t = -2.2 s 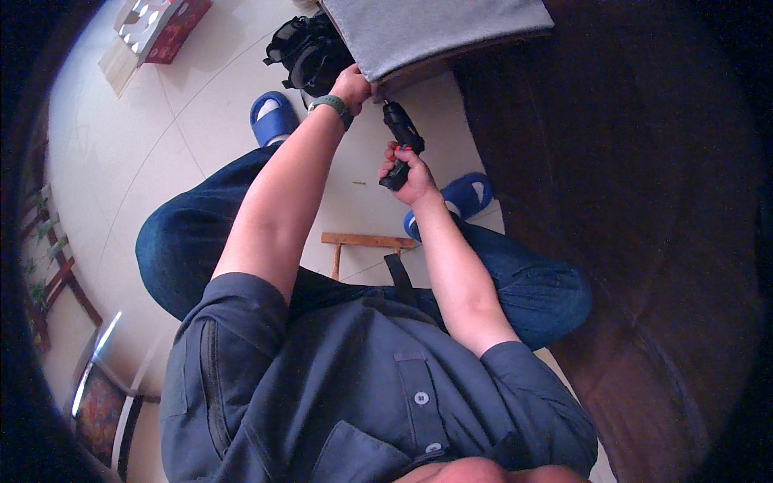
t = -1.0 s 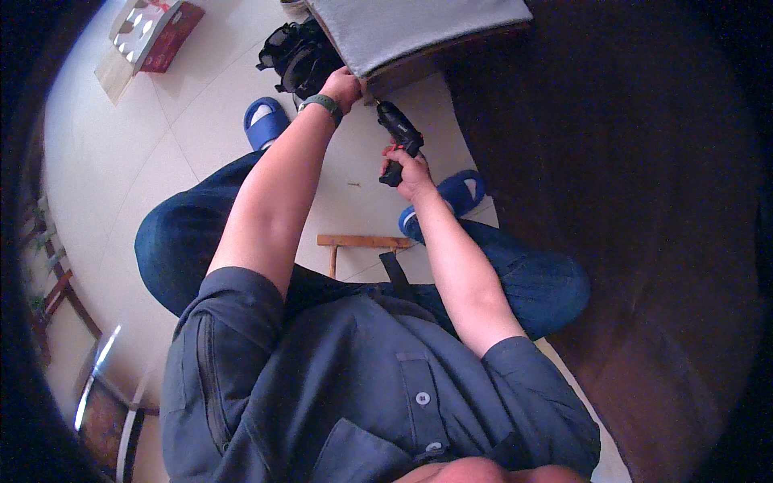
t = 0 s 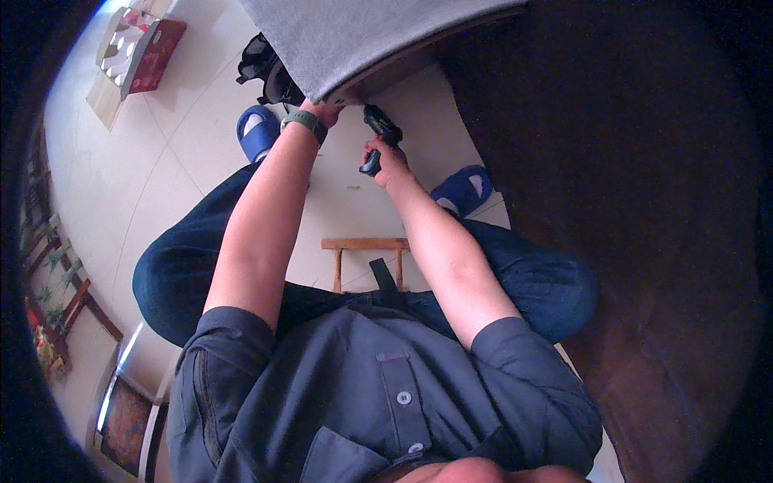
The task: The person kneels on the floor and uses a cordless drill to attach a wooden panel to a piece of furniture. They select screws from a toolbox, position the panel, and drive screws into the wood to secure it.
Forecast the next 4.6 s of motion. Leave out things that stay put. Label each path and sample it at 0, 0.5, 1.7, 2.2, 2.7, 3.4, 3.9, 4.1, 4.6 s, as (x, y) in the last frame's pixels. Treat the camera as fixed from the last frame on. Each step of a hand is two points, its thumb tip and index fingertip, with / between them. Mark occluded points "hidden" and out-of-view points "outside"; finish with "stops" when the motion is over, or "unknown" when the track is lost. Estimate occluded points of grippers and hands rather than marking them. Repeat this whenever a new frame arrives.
black cordless drill: (380, 130) (385, 129) (378, 134) (378, 133) (380, 132) (429, 144) (485, 194) (464, 185) (437, 182)
right hand: (369, 143)/(373, 141) (372, 141)/(377, 137) (367, 149)/(372, 145) (372, 144)/(371, 142) (373, 143)/(372, 140) (417, 160)/(420, 157) (486, 229)/(501, 200) (470, 216)/(485, 184) (452, 211)/(463, 190)

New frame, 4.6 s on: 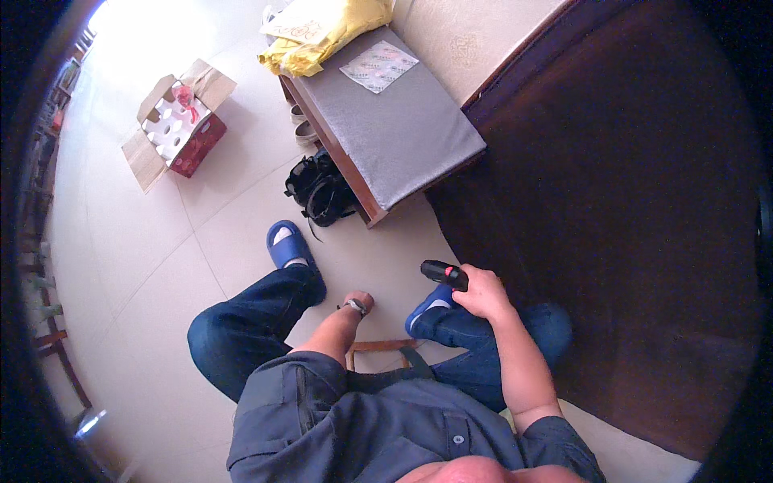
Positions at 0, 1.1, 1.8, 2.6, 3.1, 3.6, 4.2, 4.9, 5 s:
black cordless drill: (446, 274) (403, 288) (396, 292) outside outside outside outside outside outside
left hand: (367, 304)/(365, 305) (380, 362)/(378, 362) (382, 385)/(385, 388) (148, 385)/(147, 390) (118, 330)/(111, 333) (93, 339)/(98, 336) (91, 324)/(95, 326) (136, 424)/(139, 424) (128, 428)/(128, 430)
right hand: (458, 291)/(463, 278) (421, 304)/(419, 282) (400, 328)/(410, 311) outside outside outside outside outside outside

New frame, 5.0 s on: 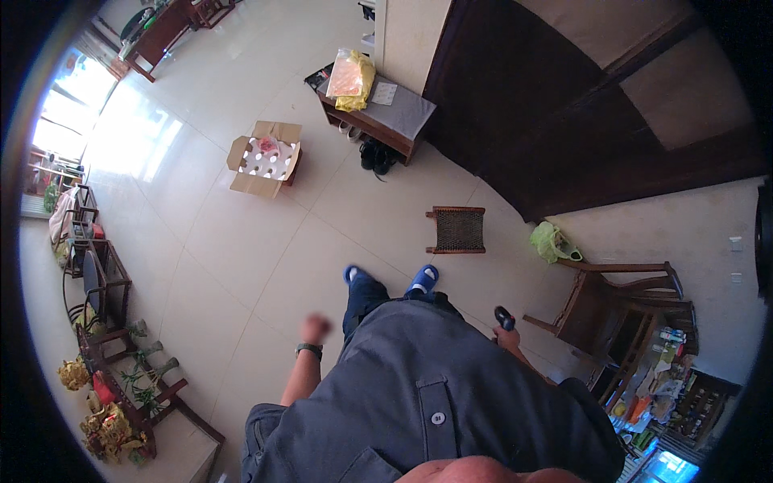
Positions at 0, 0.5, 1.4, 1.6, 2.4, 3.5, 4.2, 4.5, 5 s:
black cordless drill: (504, 320) (500, 331) (438, 276) (398, 229) (297, 251) (207, 221) (203, 196) (204, 149) (188, 129)
left hand: (320, 322)/(320, 324) (324, 343)/(325, 346) (270, 330)/(273, 335) (274, 346)/(276, 348) (206, 334)/(205, 334) (143, 272)/(143, 275) (133, 205)/(136, 210) (142, 188)/(143, 193) (149, 131)/(148, 134)
right hand: (491, 327)/(495, 327) (491, 346)/(494, 347) (435, 284)/(440, 286) (398, 240)/(403, 240) (294, 261)/(301, 261) (202, 231)/(206, 232) (194, 201)/(199, 204) (196, 156)/(199, 158) (182, 131)/(183, 135)

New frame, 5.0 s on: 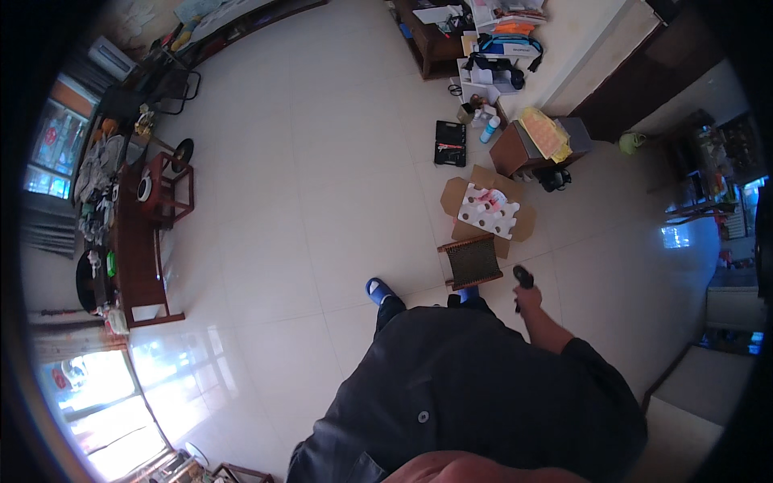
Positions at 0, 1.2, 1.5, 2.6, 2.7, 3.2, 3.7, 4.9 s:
black cordless drill: (523, 279) (428, 235) (434, 184) (399, 140) (398, 134) (391, 101) (449, 163) (492, 200)
left hand: (361, 364)/(363, 367) (287, 227)/(287, 228) (308, 178)/(307, 176) (386, 89)/(380, 90) (391, 86)/(385, 87) (399, 61)/(392, 62) (431, 143)/(431, 142) (503, 141)/(509, 142)
right hand: (513, 291)/(517, 291) (419, 241)/(423, 247) (422, 190)/(429, 197) (390, 136)/(394, 146) (388, 130)/(393, 141) (385, 93)/(384, 105) (440, 157)/(440, 161) (486, 192)/(487, 199)

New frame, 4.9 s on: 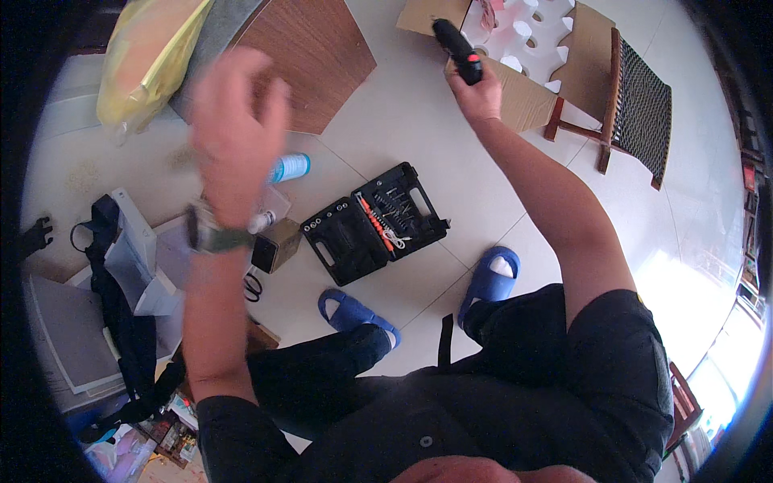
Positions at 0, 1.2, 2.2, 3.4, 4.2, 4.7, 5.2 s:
black cordless drill: (459, 52) (361, 138) (357, 125) (351, 128) (342, 132) stops
left hand: (283, 94)/(270, 63) (242, 62)/(244, 9) (290, 13)/outside (241, 41)/(266, 11) (238, 46)/(255, 14) (241, 49)/(247, 9) (229, 50)/(243, 19)
right hand: (448, 76)/(462, 67) (355, 155)/(362, 150) (357, 147)/(358, 135) (349, 151)/(350, 138) (345, 146)/(340, 141) stops

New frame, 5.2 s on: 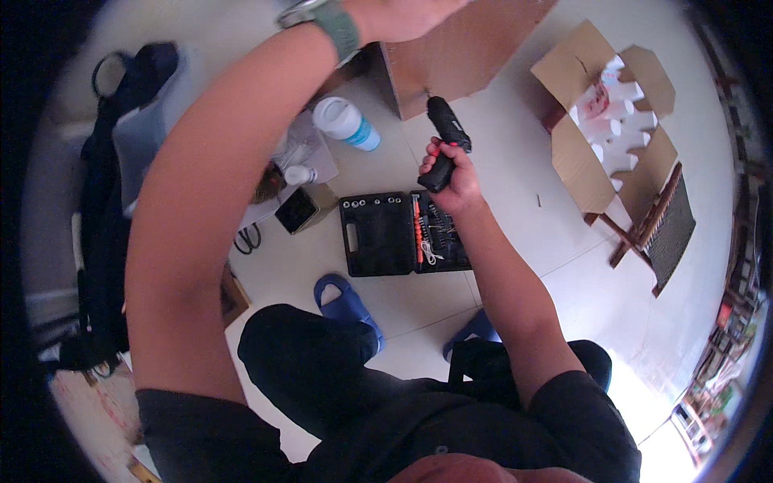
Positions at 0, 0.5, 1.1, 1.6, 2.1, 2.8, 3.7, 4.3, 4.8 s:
black cordless drill: (447, 133) (450, 130) (449, 131) (449, 131) (447, 132) (476, 167) (484, 176) (488, 178) (496, 168)
left hand: outside (353, 28)/(353, 24) (367, 22)/(399, 29) (362, 23)/(391, 21) (355, 21)/(386, 15) (368, 19)/(395, 7) (367, 57)/(354, 46) (329, 81)/(319, 68) (303, 72)/(288, 56)
right hand: (444, 145)/(436, 141) (448, 142)/(442, 142) (447, 141)/(441, 143) (441, 140)/(438, 142) (445, 142)/(439, 141) (468, 171)/(468, 172) (470, 180)/(471, 180) (478, 182)/(478, 183) (486, 180)/(490, 176)

